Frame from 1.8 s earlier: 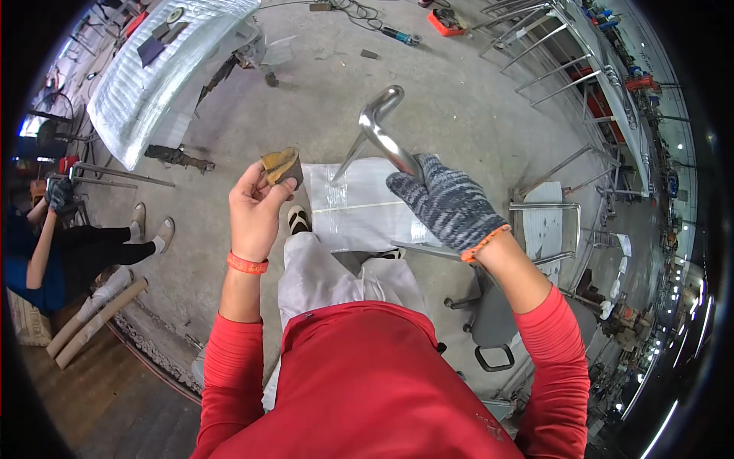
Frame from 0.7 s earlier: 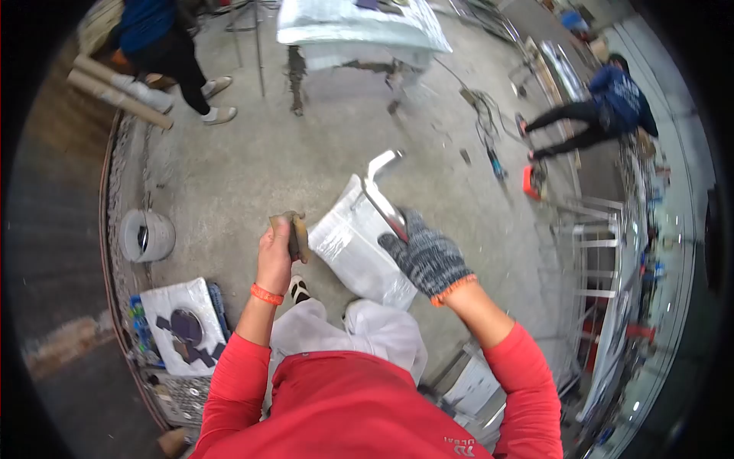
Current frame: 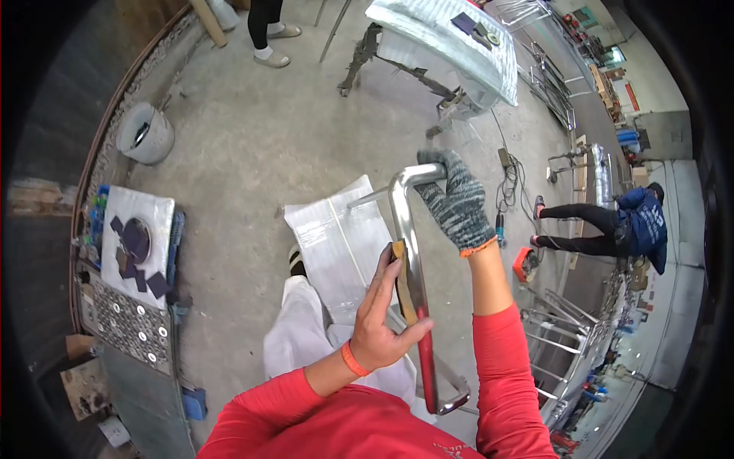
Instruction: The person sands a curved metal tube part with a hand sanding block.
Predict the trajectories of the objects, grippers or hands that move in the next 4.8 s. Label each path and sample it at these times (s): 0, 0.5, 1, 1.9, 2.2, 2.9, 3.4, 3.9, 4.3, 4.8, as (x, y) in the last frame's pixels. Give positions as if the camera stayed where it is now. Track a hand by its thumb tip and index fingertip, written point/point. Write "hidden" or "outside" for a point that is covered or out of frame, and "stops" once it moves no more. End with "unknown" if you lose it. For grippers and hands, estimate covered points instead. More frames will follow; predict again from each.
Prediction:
curved steel tube frame: (415, 287) (416, 300) (413, 262) (405, 251) (421, 264) (404, 259) (418, 281) (417, 257) (420, 269) (406, 254)
yellow and brown sanding block: (403, 282) (400, 277) (413, 169) (444, 151) (420, 196) (427, 156) (416, 165) (413, 194) (426, 163) (444, 154)
left hand: (426, 314)/(397, 259) (422, 290)/(398, 272) (439, 184)/(387, 137) (450, 166)/(444, 126) (448, 241)/(401, 164) (442, 170)/(431, 122) (451, 212)/(404, 130) (451, 257)/(395, 162) (454, 205)/(432, 137) (445, 164)/(444, 131)
right hand: (424, 183)/(432, 151) (409, 181)/(413, 170) (406, 172)/(416, 168) (408, 172)/(421, 167) (419, 164)/(427, 166) (415, 162)/(421, 166) (422, 164)/(428, 165) (421, 160)/(433, 162) (419, 159)/(431, 161) (419, 163)/(424, 168)

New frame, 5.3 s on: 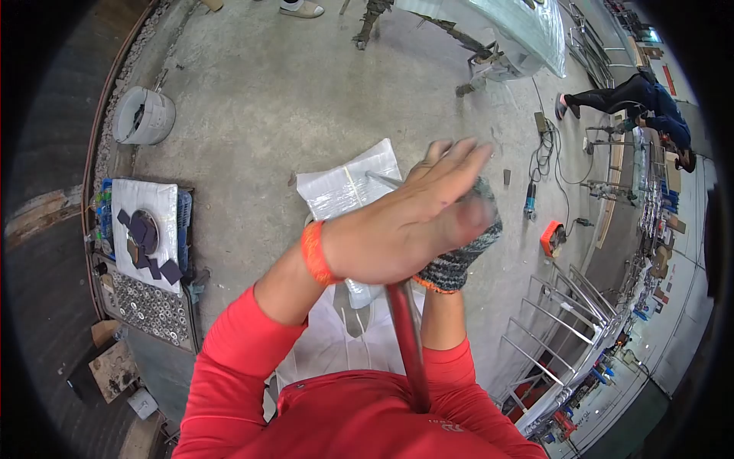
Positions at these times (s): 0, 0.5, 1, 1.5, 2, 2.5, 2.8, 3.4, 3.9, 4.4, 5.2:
curved steel tube frame: (404, 316) (414, 333) (428, 333) (423, 331) (425, 340) (429, 337) (435, 341) (438, 332) (434, 318) (429, 327) (405, 329)
yellow and brown sanding block: (462, 216) (444, 232) (450, 224) (459, 227) (445, 248) (452, 241) (442, 251) (280, 292) (348, 204) (453, 230) (445, 222)
left hand: (476, 249)/(471, 150) (469, 284)/(445, 147) (454, 258)/(452, 144) (481, 331)/(482, 167) (481, 319)/(470, 177) (489, 322)/(459, 160) (483, 328)/(466, 202) (290, 296)/(295, 249) (367, 230)/(369, 205) (477, 245)/(459, 230) (444, 243)/(428, 219)
right hand: (428, 183)/(444, 189) (439, 181)/(458, 182) (439, 179)/(451, 182) (438, 186)/(453, 181) (437, 187)/(452, 190) (429, 189)/(440, 197) (438, 183)/(454, 191) (438, 307)/(427, 272) (414, 338)/(427, 294) (440, 213)/(457, 177) (417, 192)/(431, 167)

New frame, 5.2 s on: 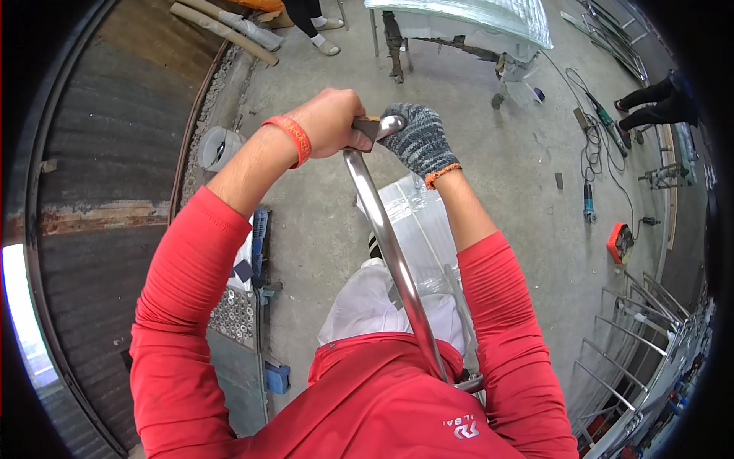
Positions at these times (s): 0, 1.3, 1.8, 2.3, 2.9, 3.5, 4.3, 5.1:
curved steel tube frame: (395, 259) (399, 241) (414, 259) (397, 236) (408, 249) (399, 244) (403, 252) (391, 241)
yellow and brown sanding block: (365, 130) (393, 110) (390, 195) (378, 121) (369, 165) (362, 139) (359, 162) (359, 141)
left hand: (368, 142)/(355, 131) (393, 127)/(372, 115) (407, 196)/(388, 210) (382, 139)/(366, 133) (389, 176)/(377, 186) (378, 149)/(357, 159) (383, 168)/(363, 181) (372, 157)/(357, 162)
right hand: (375, 136)/(384, 120) (387, 118)/(397, 109) (394, 122)/(399, 115) (386, 122)/(394, 116) (387, 128)/(394, 118) (384, 127)/(390, 120) (382, 128)/(388, 121) (381, 133)/(385, 124)

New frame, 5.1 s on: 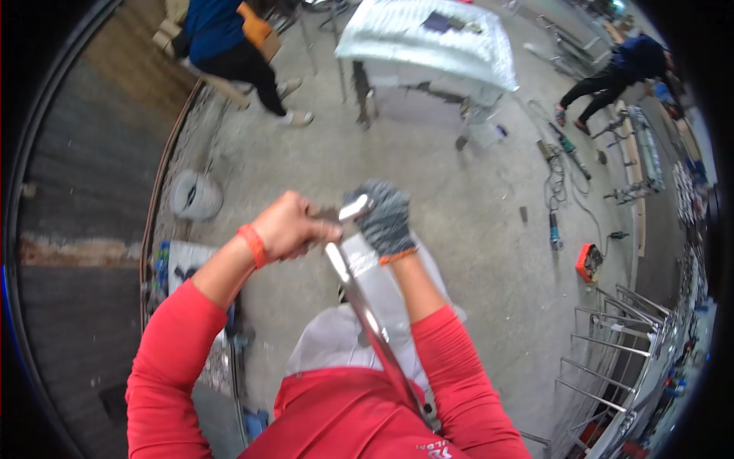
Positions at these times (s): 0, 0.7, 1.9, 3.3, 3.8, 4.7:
curved steel tube frame: (361, 308) (369, 301) (362, 304) (374, 316) (362, 293) (387, 331)
yellow and brown sanding block: (328, 219) (345, 205) (334, 218) (334, 250) (346, 209) (362, 309)
left hand: (341, 236)/(326, 239) (351, 226)/(333, 222) (347, 229)/(326, 231) (347, 248)/(341, 260) (353, 226)/(333, 220) (381, 308)/(376, 313)

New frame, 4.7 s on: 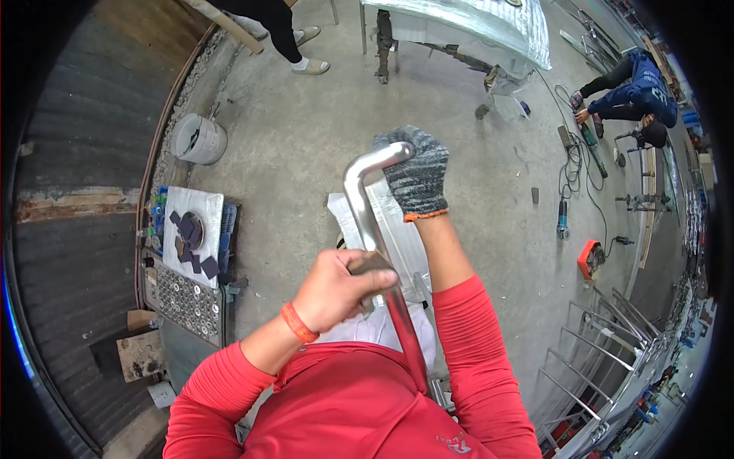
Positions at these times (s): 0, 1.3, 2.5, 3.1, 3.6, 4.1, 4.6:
curved steel tube frame: (393, 296) (375, 275) (355, 270) (367, 266) (357, 254) (368, 274) (386, 271)
yellow and brown sanding block: (370, 269) (347, 230) (326, 180) (339, 180) (386, 147) (337, 197) (243, 205)
left hand: (393, 271)/(386, 275) (372, 239)/(363, 241) (344, 201)/(329, 204) (357, 188)/(342, 197) (379, 166)/(358, 145) (362, 211)/(352, 217) (252, 214)/(258, 195)
right hand: (379, 140)/(388, 144) (368, 145)/(376, 145) (353, 146)/(359, 142) (366, 136)/(377, 139) (358, 142)/(374, 138) (367, 141)/(372, 140) (369, 281)/(376, 260)

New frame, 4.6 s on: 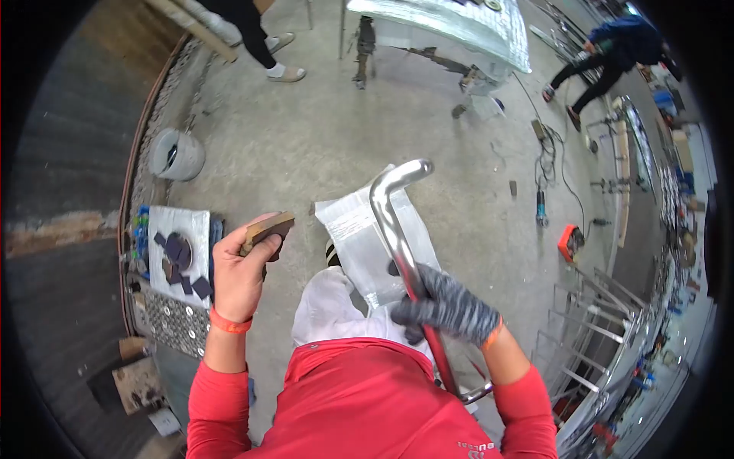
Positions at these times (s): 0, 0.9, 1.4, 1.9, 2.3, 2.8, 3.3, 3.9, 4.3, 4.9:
curved steel tube frame: (413, 281) (409, 259) (390, 312) (430, 312) (437, 318) (459, 311) (428, 236) (431, 266) stops
yellow and brown sanding block: (267, 231) (341, 141) (405, 111) (427, 180) (430, 213) (453, 207) (421, 146) (434, 177) (422, 166) (420, 173)
left hand: (279, 240)/(282, 219) (338, 147)/(350, 129) (392, 106)/(408, 109) (462, 193)/(451, 201) (452, 217)/(451, 229) (459, 211)/(473, 215) (454, 151)/(453, 141) (481, 164)/(471, 169) (450, 152)/(452, 149) (455, 170)/(451, 149)
right hand: (401, 293)/(400, 272) (415, 262)/(422, 289) (340, 229)/(350, 233) (374, 232)/(380, 240) (391, 241)/(391, 253) (417, 233)/(416, 245) (421, 229)/(438, 230) (422, 264)/(439, 270) (420, 259)/(438, 267) (421, 260)/(438, 264)

